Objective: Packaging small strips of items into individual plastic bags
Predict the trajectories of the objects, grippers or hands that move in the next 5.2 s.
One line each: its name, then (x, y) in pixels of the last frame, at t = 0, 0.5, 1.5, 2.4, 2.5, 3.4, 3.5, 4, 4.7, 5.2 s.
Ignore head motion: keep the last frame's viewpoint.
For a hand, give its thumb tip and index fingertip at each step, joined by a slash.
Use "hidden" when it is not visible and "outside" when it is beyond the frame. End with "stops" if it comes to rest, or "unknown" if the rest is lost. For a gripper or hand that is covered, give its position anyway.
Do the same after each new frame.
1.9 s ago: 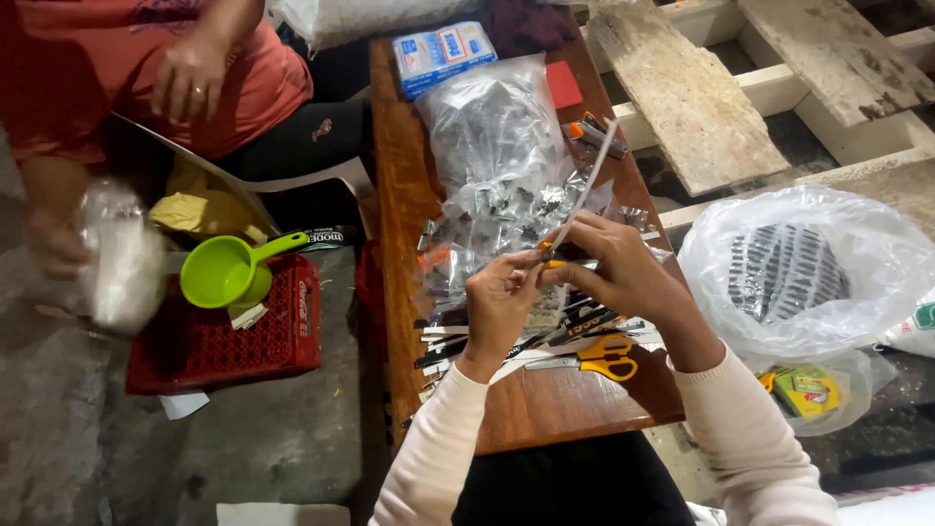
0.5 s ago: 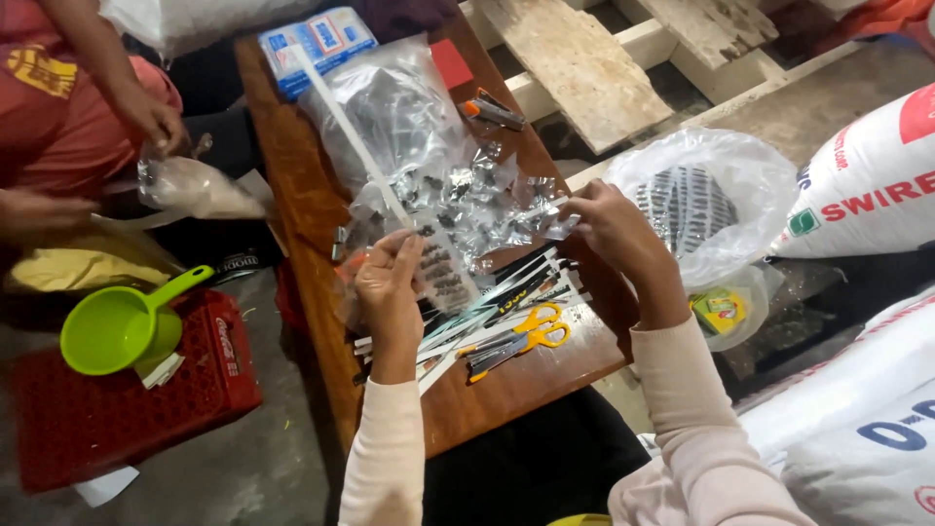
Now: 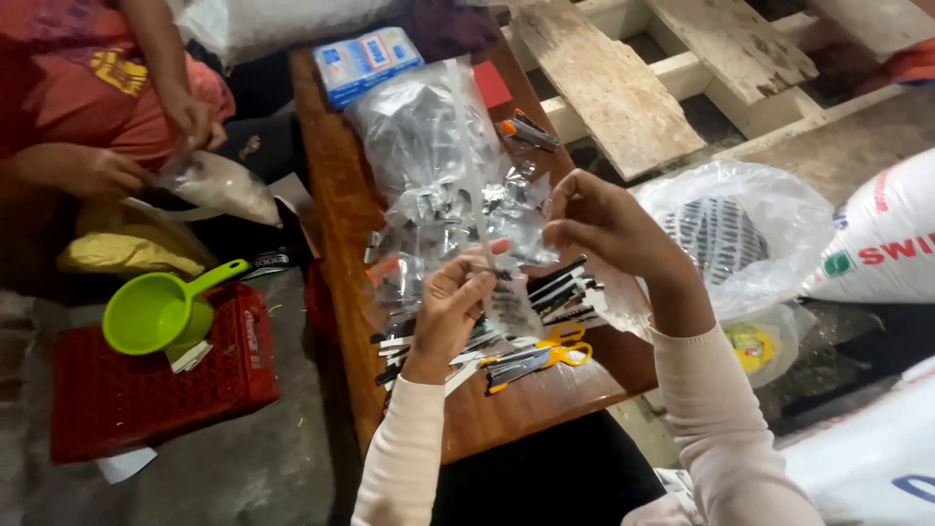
long white strip with stapled packets: (489, 256) (469, 249) (467, 243) (452, 241) (451, 241) (504, 246) (503, 246) (500, 249) (488, 250) (486, 248)
small clear packet of dark bits: (538, 241) (509, 241) (499, 243) (491, 247) (491, 246) (501, 247) (500, 247) (495, 252) (486, 258) (487, 254)
left hand: (496, 277)/(494, 275) (476, 263)/(477, 258) (473, 259)/(478, 255) (455, 257)/(460, 250) (456, 255)/(461, 250) (508, 265)/(502, 259) (507, 265)/(503, 261) (470, 259)/(490, 252) (489, 260)/(487, 254) (491, 257)/(487, 253)
right hand: (547, 229)/(548, 216) (522, 265)/(507, 234) (513, 253)/(504, 222) (505, 245)/(505, 242) (503, 245)/(503, 243) (502, 235)/(512, 227) (500, 235)/(511, 226) (498, 237)/(510, 225) (489, 248)/(503, 240) (493, 237)/(496, 223)

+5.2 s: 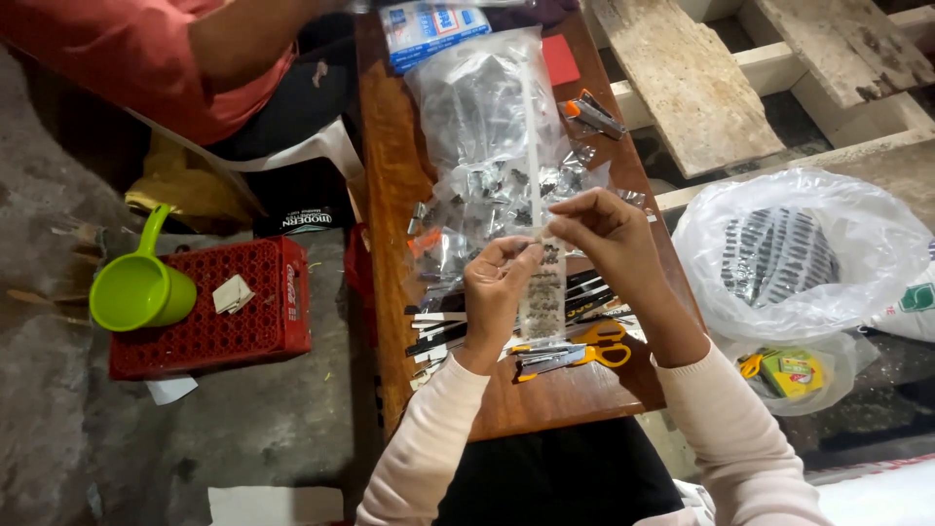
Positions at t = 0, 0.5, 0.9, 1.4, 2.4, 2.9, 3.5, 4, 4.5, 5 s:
long white strip with stapled packets: (539, 234) (546, 234) (546, 232) (543, 234) (534, 232) (537, 232) (528, 223) (533, 224) (519, 221) (507, 222)
left hand: (544, 245)/(539, 239) (549, 248)/(542, 241) (537, 240)/(537, 236) (544, 247)/(541, 237) (535, 240)/(532, 234) (544, 241)/(538, 233) (531, 236)/(528, 229) (535, 239)/(531, 234) (517, 236)/(518, 233) (508, 235)/(507, 231)
right hand: (549, 224)/(554, 209) (545, 234)/(549, 225) (543, 231)/(546, 227) (542, 231)/(545, 227) (557, 242)/(557, 241) (562, 242)/(564, 242) (665, 204)/(680, 195) (653, 212)/(678, 183) (598, 342)/(602, 321) (570, 366)/(564, 353)

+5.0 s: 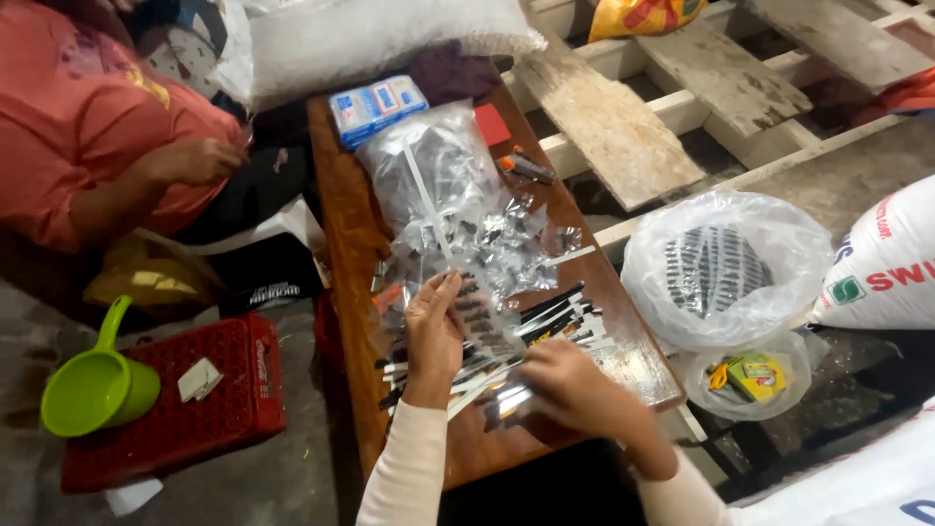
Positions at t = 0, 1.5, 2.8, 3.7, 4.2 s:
yellow and metal stapler: (511, 403) (522, 283) (531, 329) (526, 375) (526, 375)
long white strip with stapled packets: (451, 267) (508, 281) (457, 263) (463, 267) (469, 264)
left hand: (454, 279)/(453, 275) (505, 295)/(501, 281) (473, 278)/(472, 271) (466, 282)/(463, 278) (483, 286)/(479, 283)
right hand: (527, 392)/(518, 380) (502, 311)/(503, 280) (518, 352)/(517, 309) (526, 260)/(559, 232) (564, 226)/(558, 221)

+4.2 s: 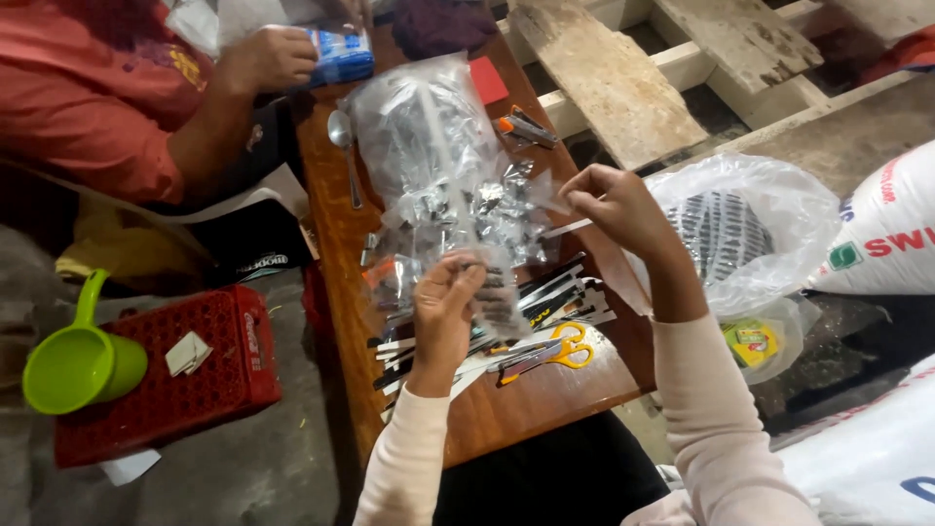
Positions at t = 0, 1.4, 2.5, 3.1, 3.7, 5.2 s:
long white strip with stapled packets: (467, 241) (529, 319) (523, 292) (521, 287) (515, 290) (481, 287)
small clear packet of dark bits: (549, 197) (575, 326) (519, 298) (518, 291) (515, 297) (492, 298)
left hand: (483, 265)/(479, 262) (535, 337)/(527, 326) (533, 314)/(525, 304) (535, 299)/(524, 287) (522, 298)/(515, 292) (498, 306)/(493, 300)
right hand: (571, 198)/(564, 192) (591, 315)/(590, 296) (515, 282)/(526, 264) (526, 284)/(532, 268) (518, 289)/(524, 277) (553, 285)/(553, 271)

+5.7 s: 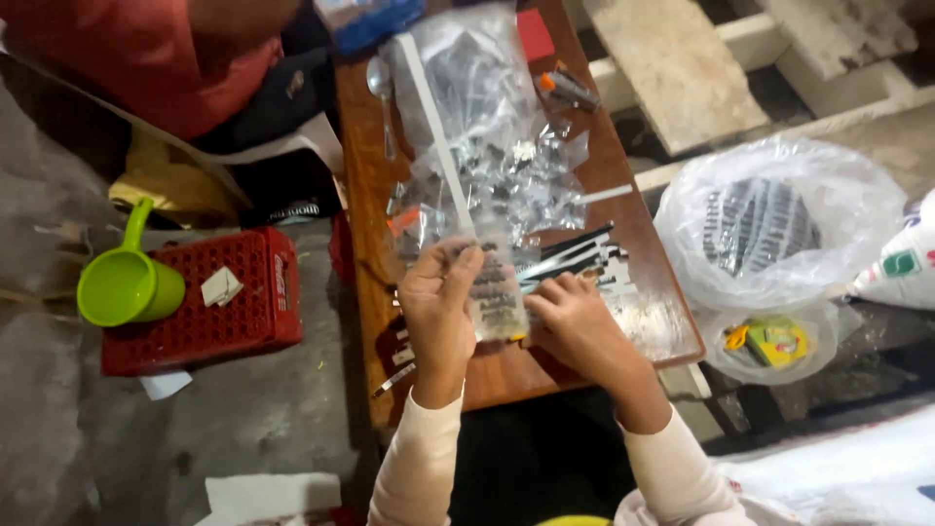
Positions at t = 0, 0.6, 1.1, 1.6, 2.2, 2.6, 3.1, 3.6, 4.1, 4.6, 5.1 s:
yellow and metal stapler: (535, 330) (601, 204) (567, 207) (556, 226) (553, 227) (553, 228) (562, 231) (546, 339) stops
long white strip with stapled packets: (469, 234) (514, 209) (524, 211) (537, 221) (538, 223) (536, 224) (547, 226) (463, 236) (391, 279) (454, 210) (459, 198)
small clear packet of dark bits: hidden hidden hidden hidden hidden hidden hidden hidden (582, 161) (579, 168) (544, 205)
left hand: (483, 250)/(478, 248) (522, 219)/(522, 218) (534, 230)/(529, 223) (535, 236)/(534, 226) (534, 236)/(533, 224) (527, 243)/(522, 225) (541, 245)/(535, 233) (484, 264)/(472, 253) (422, 312)/(430, 307) (464, 233)/(474, 230) (462, 210)/(461, 208)
right hand: (536, 332)/(526, 306) (575, 232)/(589, 185) (538, 243)/(540, 192) (527, 260)/(530, 219) (526, 260)/(534, 224) (529, 255)/(534, 220) (533, 253)/(543, 222) (542, 349)/(529, 316) (597, 166)/(579, 152) (593, 161)/(587, 160) (534, 185)/(543, 181)

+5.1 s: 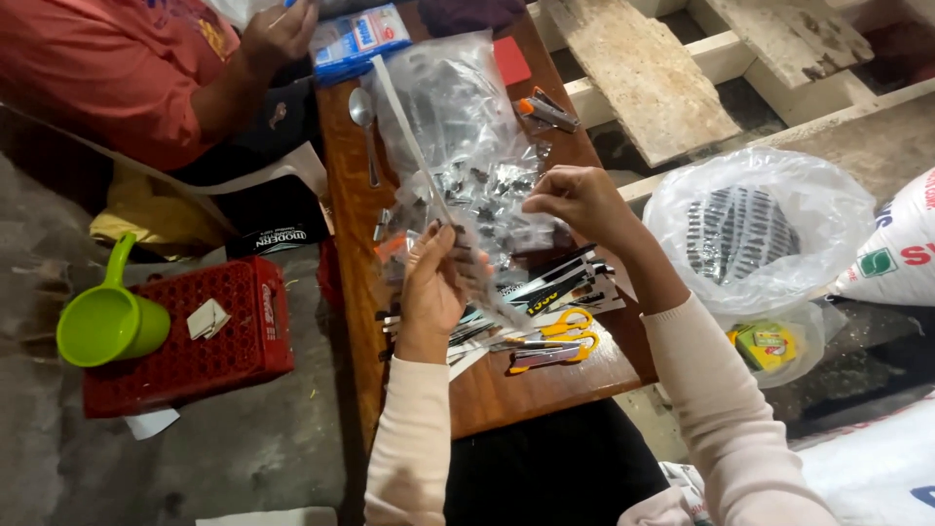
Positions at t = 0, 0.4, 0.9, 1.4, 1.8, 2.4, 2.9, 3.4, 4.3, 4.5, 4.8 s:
long white strip with stapled packets: (449, 224) (461, 217) (463, 217) (453, 223) (460, 225) (511, 225) (515, 225) (511, 227) stops
small clear packet of dark bits: (532, 226) (542, 235) (533, 224) (500, 221) (526, 210) (528, 228) (517, 225) (511, 227) stops
left hand: (451, 235)/(451, 234) (463, 230)/(464, 227) (465, 230)/(470, 225) (454, 230)/(464, 221) (461, 237)/(465, 232) (514, 238)/(507, 237) (521, 239)/(511, 234) (494, 239)/(506, 226) (507, 234)/(503, 228) (504, 232)/(500, 227) (511, 232)/(505, 223)
right hand: (521, 207)/(530, 203) (532, 195)/(526, 197) (516, 192)/(513, 170) (500, 217)/(501, 205) (529, 195)/(529, 189) (525, 216)/(531, 212) (512, 207)/(517, 204) (510, 209)/(515, 211) (510, 211)/(505, 212) (528, 200)/(520, 206) (508, 219)/(509, 213)

